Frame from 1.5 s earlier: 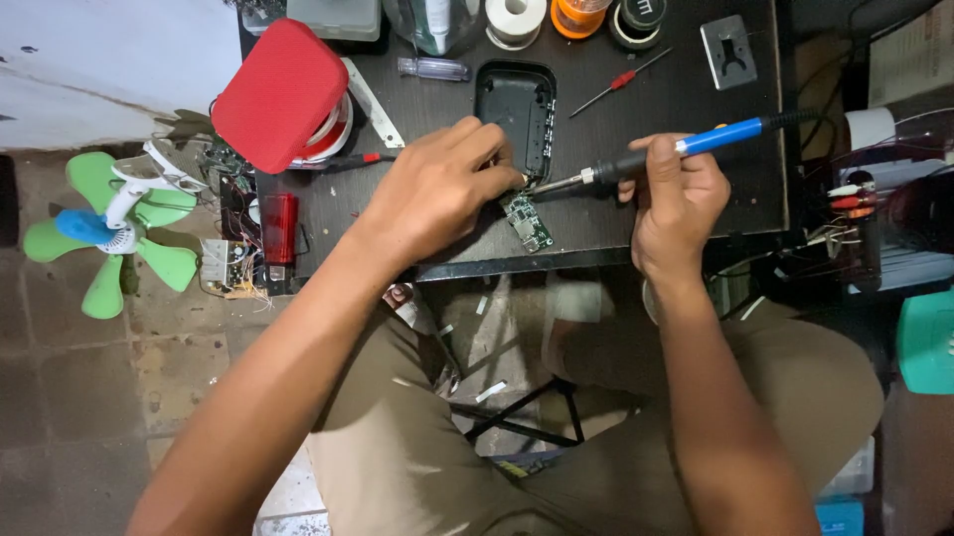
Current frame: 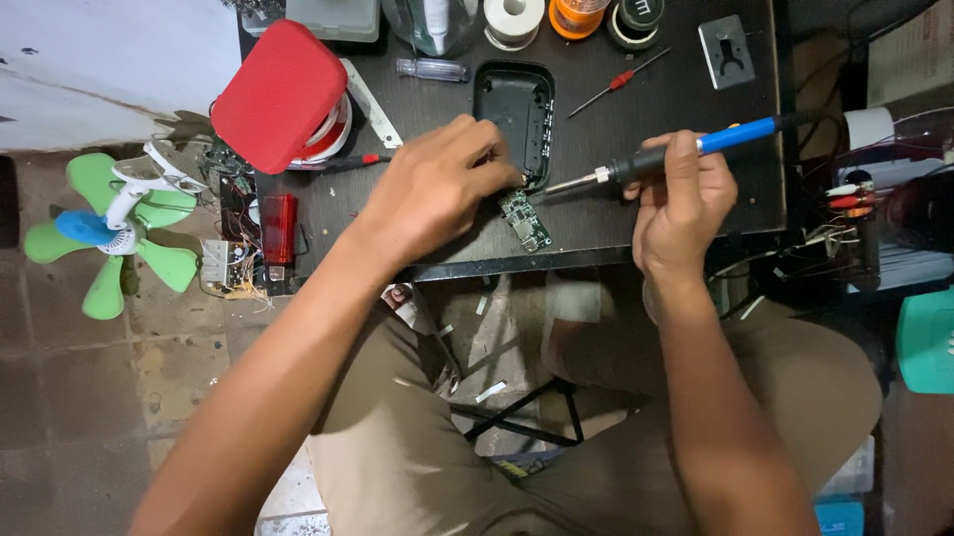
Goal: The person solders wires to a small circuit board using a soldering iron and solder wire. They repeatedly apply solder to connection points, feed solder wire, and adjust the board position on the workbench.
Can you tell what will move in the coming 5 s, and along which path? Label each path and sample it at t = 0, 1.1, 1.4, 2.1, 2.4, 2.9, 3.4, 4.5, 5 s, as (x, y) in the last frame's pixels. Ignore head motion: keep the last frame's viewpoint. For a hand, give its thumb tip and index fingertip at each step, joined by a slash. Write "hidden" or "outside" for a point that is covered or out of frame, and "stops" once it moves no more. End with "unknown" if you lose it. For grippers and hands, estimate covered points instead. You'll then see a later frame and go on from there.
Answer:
black cable with red band: (382, 158) (367, 162) (370, 162) (388, 153) (389, 152) (402, 149) (406, 146) (403, 153) (403, 153)
left hand: (505, 168)/(502, 184) (470, 173)/(468, 182) (479, 170)/(479, 170) (497, 168)/(498, 166) (495, 172)/(494, 169) (494, 168)/(492, 165) (504, 176)/(500, 174) stops
right hand: (685, 139)/(649, 149) (684, 131)/(647, 144) (679, 130)/(645, 141) (680, 126)/(640, 138) (680, 122)/(641, 134) (691, 123)/(650, 135) (690, 128)/(651, 137) (667, 135)/(638, 147) (666, 135)/(635, 148)

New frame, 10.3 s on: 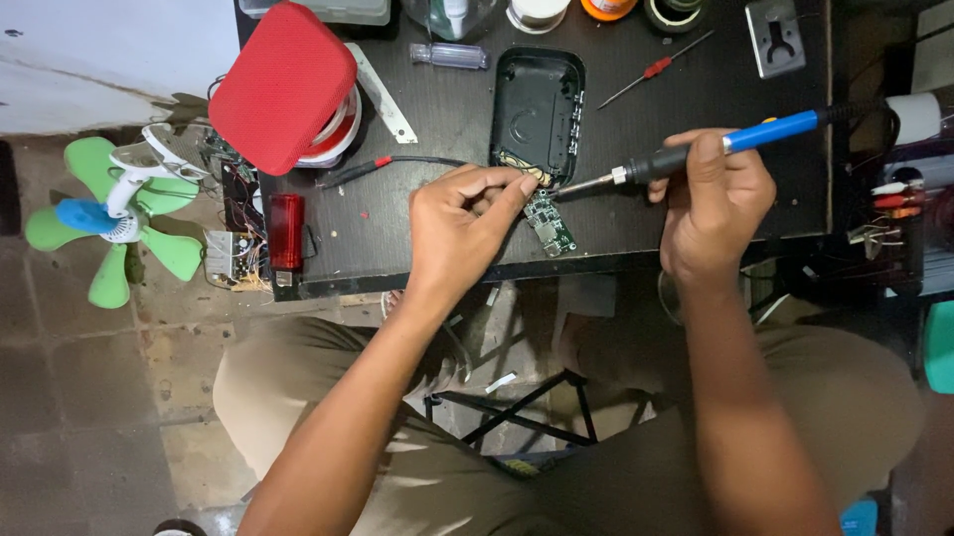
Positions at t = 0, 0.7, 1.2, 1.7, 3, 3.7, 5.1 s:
blue-handled soldering iron: (683, 156) (685, 155) (684, 155) (684, 155) (684, 156) (692, 154) (712, 160)
black cable with red band: (417, 158) (416, 159) (415, 157) (416, 157) (416, 157) (416, 158) (405, 177)
left hand: (529, 181)/(527, 177) (528, 182)/(526, 178) (526, 181)/(525, 179) (527, 182)/(525, 178) (527, 182)/(524, 178) (526, 181)/(523, 177) (209, 182)/(268, 183)
right hand: (707, 136)/(669, 147) (711, 136)/(669, 147) (709, 137)/(670, 147) (708, 135)/(671, 146) (708, 138)/(668, 148) (728, 136)/(683, 144) (746, 143)/(698, 150)

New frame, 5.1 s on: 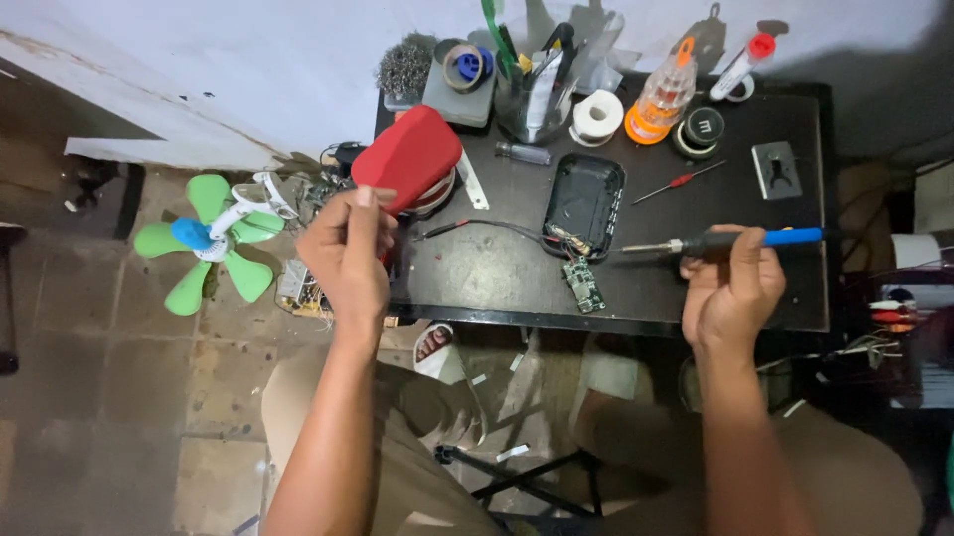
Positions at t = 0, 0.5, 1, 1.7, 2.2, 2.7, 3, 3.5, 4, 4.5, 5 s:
blue-handled soldering iron: (727, 243) (730, 250) (718, 264) (715, 270) (728, 238) (731, 234) (729, 231) (730, 226) (734, 221) (781, 200) (748, 238)
white spool of solder wire: (596, 118) (596, 118) (596, 118) (596, 118) (603, 112) (609, 96) (624, 90) (585, 138) (497, 252) (546, 250) (693, 253)
left hand: (365, 192)/(395, 201) (532, 187)/(532, 171) (519, 162)/(504, 180) (583, 162)/(575, 152) (594, 131)/(584, 129) (597, 124)/(599, 125) (609, 116)/(612, 115) (561, 173)/(573, 137) (515, 279)/(501, 242) (545, 270)/(531, 250) (669, 275)/(661, 258)
right hand: (755, 231)/(717, 235) (772, 238)/(729, 236) (757, 255)/(716, 253) (753, 265)/(709, 257) (762, 229)/(720, 229) (767, 224)/(722, 221) (768, 220)/(723, 217) (767, 214)/(723, 213) (774, 210)/(732, 207) (819, 209)/(799, 179) (714, 276)/(752, 221)

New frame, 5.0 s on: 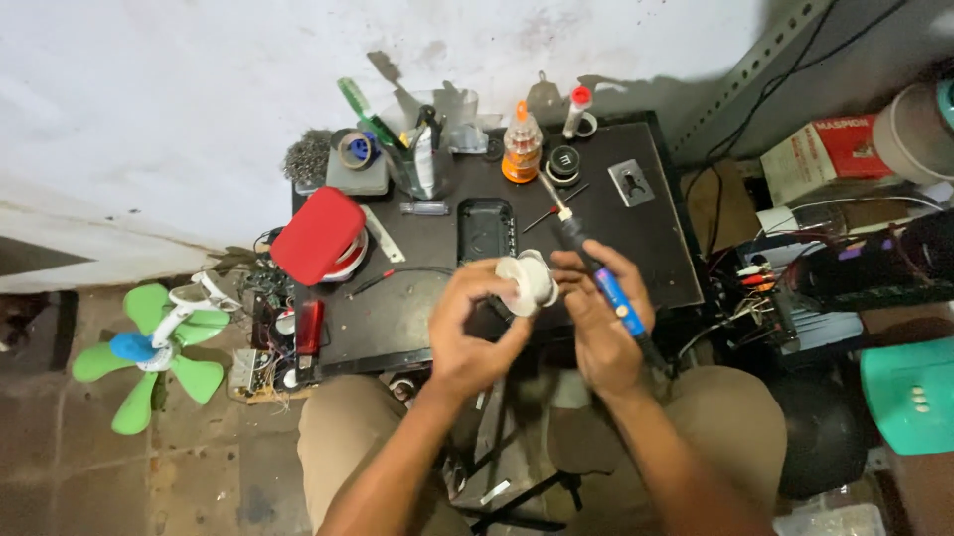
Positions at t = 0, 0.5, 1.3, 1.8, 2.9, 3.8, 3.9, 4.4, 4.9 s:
blue-handled soldering iron: (590, 258) (589, 265) (601, 259) (594, 256) (544, 297) (512, 296) (518, 290) (552, 260) (565, 250)
white spool of solder wire: (526, 283) (553, 289) (562, 284) (550, 283) (513, 318) (483, 314) (476, 316) (444, 325) (417, 333)
left hand: (529, 303)/(514, 290) (556, 306)/(541, 307) (543, 300)/(528, 270) (525, 289)/(523, 277) (433, 280)/(442, 285) (456, 276)/(477, 279) (442, 276)/(464, 275) (486, 305)/(493, 317) (406, 256)/(414, 290)
right hand: (572, 294)/(592, 243) (566, 300)/(595, 258) (587, 287)/(610, 249) (571, 289)/(598, 251) (500, 333)/(524, 294) (475, 322)/(506, 284) (469, 326)/(509, 279) (514, 288)/(549, 245) (523, 268)/(561, 237)

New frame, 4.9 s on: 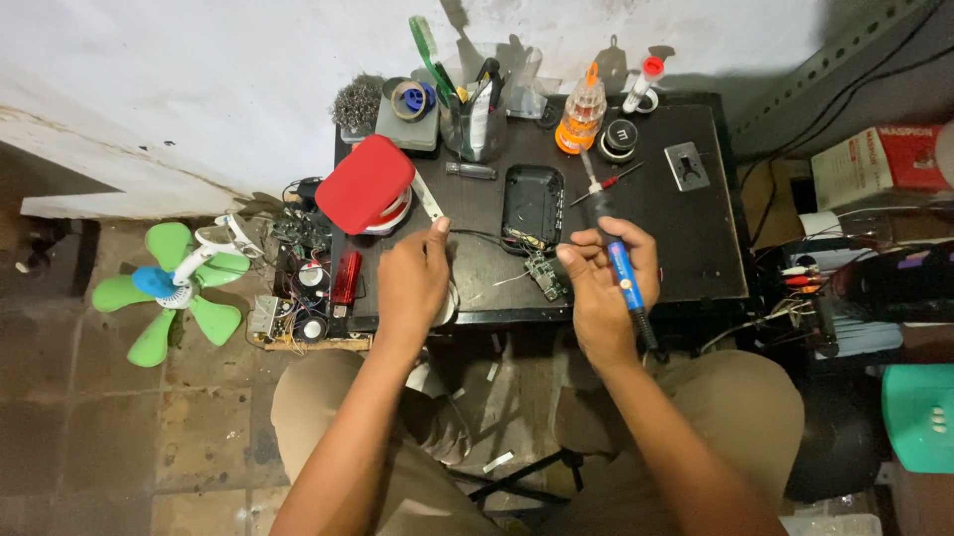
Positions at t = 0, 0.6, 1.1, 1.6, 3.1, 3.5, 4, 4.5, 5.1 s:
blue-handled soldering iron: (611, 234) (614, 227) (612, 229) (598, 238) (648, 217) (610, 242) (602, 243) (641, 217) (633, 224)
white spool of solder wire: (446, 302) (437, 293) (413, 276) stops
left hand: (442, 222)/(444, 258) (447, 313)/(456, 265) (533, 286)/(530, 252) (517, 260)/(519, 260) (498, 258)/(502, 261) (505, 263)/(513, 261) (502, 260)/(508, 258) (493, 255)/(496, 258) (495, 259)/(497, 261)
right hand: (564, 247)/(608, 219) (566, 245)/(613, 217) (567, 248)/(615, 220) (557, 255)/(598, 226) (661, 208)/(639, 206) (594, 250)/(603, 230) (586, 244)/(589, 223) (663, 204)/(634, 203) (645, 205)/(623, 211)

